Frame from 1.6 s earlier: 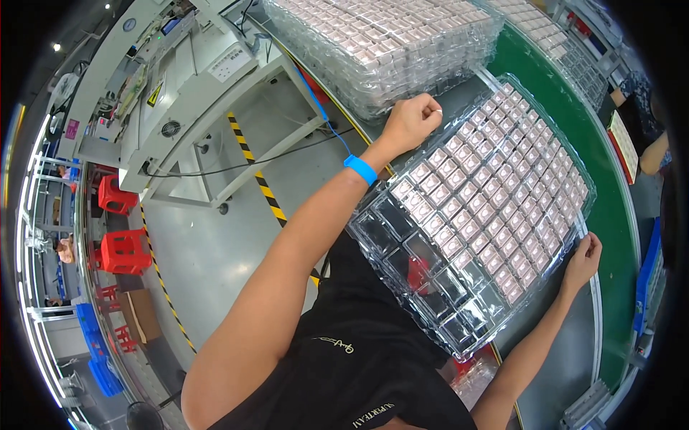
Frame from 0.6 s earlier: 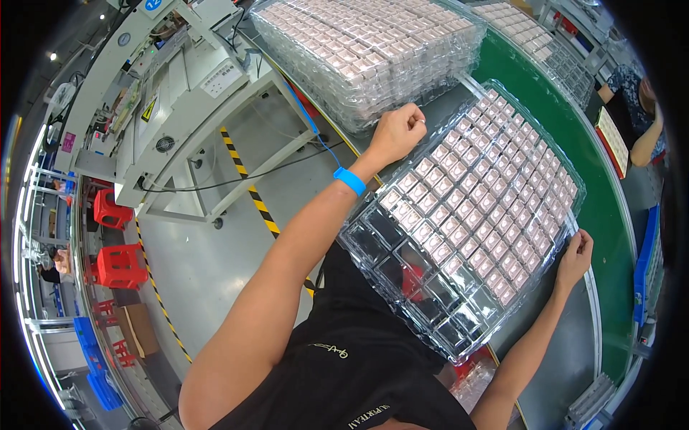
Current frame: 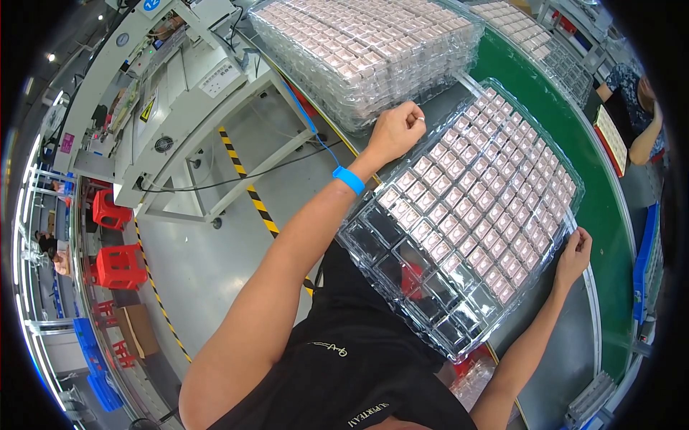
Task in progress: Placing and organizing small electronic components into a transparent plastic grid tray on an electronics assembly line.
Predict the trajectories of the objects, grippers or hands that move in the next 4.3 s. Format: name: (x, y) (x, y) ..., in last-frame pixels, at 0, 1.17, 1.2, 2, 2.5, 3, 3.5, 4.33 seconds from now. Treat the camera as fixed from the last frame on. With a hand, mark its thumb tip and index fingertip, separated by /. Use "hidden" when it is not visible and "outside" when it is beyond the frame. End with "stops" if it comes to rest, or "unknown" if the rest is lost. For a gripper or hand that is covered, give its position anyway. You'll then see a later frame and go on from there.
small pink metallic component: (412, 119) (425, 124) (426, 124) (427, 126) (421, 117) (428, 123) (428, 125) (424, 121)

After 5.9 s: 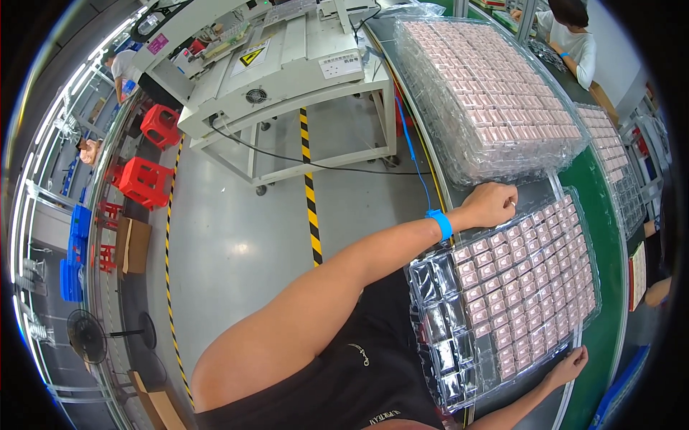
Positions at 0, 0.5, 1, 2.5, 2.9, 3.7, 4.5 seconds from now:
small pink metallic component: (511, 203) (512, 203) (513, 203) (513, 201) (513, 204) (514, 198) (313, 196)
left hand: (510, 207)/(510, 203) (510, 208)/(509, 203) (510, 208)/(510, 204) (510, 207)/(511, 203) (510, 210)/(510, 207) (510, 201)/(510, 197) (314, 193)/(316, 194)
right hand: (581, 348)/(583, 345) (581, 348)/(583, 345) (581, 348)/(583, 345) (581, 348)/(583, 345) (580, 350)/(580, 348) (580, 351)/(580, 348) (410, 230)/(410, 227)

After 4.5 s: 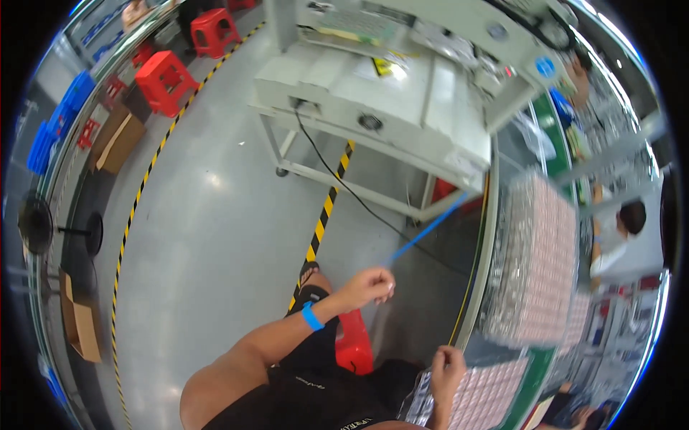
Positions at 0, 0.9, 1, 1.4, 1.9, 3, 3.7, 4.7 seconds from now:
small pink metallic component: (390, 292) (312, 170) (314, 167) hidden hidden hidden hidden hidden
left hand: (392, 291)/(392, 292) (318, 169)/(318, 172) (316, 169)/(314, 171) (312, 123)/(312, 125) (284, 114)/(289, 119) (269, 116)/(274, 122) stops
right hand: (442, 355)/(442, 352) (421, 324)/(417, 326) (400, 314)/(398, 317) (390, 220)/(387, 226) (330, 239)/(329, 247) (294, 240)/(293, 249) (296, 233)/(294, 244) (294, 232)/(293, 244)

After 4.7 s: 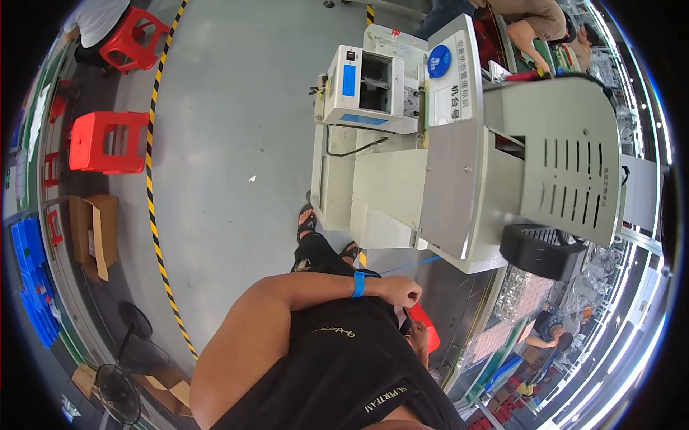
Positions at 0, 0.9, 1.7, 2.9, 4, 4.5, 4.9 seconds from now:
small pink metallic component: hidden hidden hidden (411, 314) (468, 323) (483, 321) (485, 318)
left hand: (411, 305)/(412, 302) (413, 305)/(414, 301) (407, 307)/(407, 303) (413, 313)/(411, 310) (467, 325)/(466, 324) (484, 322)/(483, 322) (484, 320)/(483, 319)
right hand: (412, 321)/(408, 322) (418, 321)/(414, 323) (408, 326)/(406, 326) (454, 351)/(456, 345) outside (483, 398)/(485, 396) (466, 375)/(465, 373)

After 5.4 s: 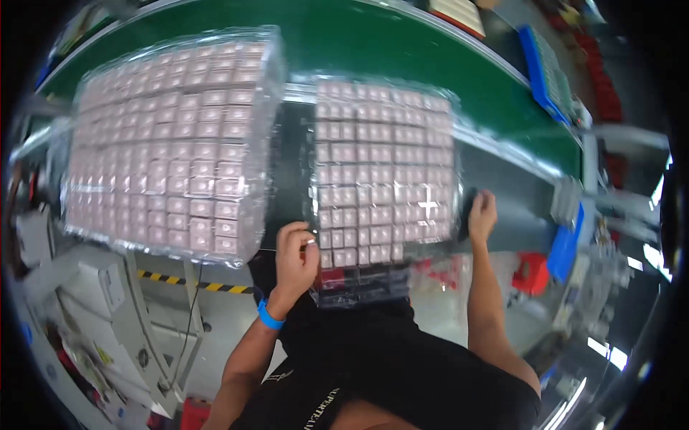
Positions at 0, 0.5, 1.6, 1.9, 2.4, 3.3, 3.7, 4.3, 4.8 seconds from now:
small pink metallic component: (310, 242) (316, 205) (309, 196) (307, 189) (296, 182) (290, 181) (294, 181) stops
left hand: (313, 245)/(312, 239) (318, 207)/(316, 204) (316, 198)/(311, 196) (311, 192)/(307, 190) (299, 185)/(295, 183) stops
right hand: (482, 198)/(483, 195) (482, 195)/(487, 185) (484, 119)/(481, 112) (481, 123)/(478, 115) (481, 127)/(479, 118) (479, 126)/(477, 117) (479, 125)/(476, 117) (476, 129)/(474, 121) (476, 132)/(474, 126)

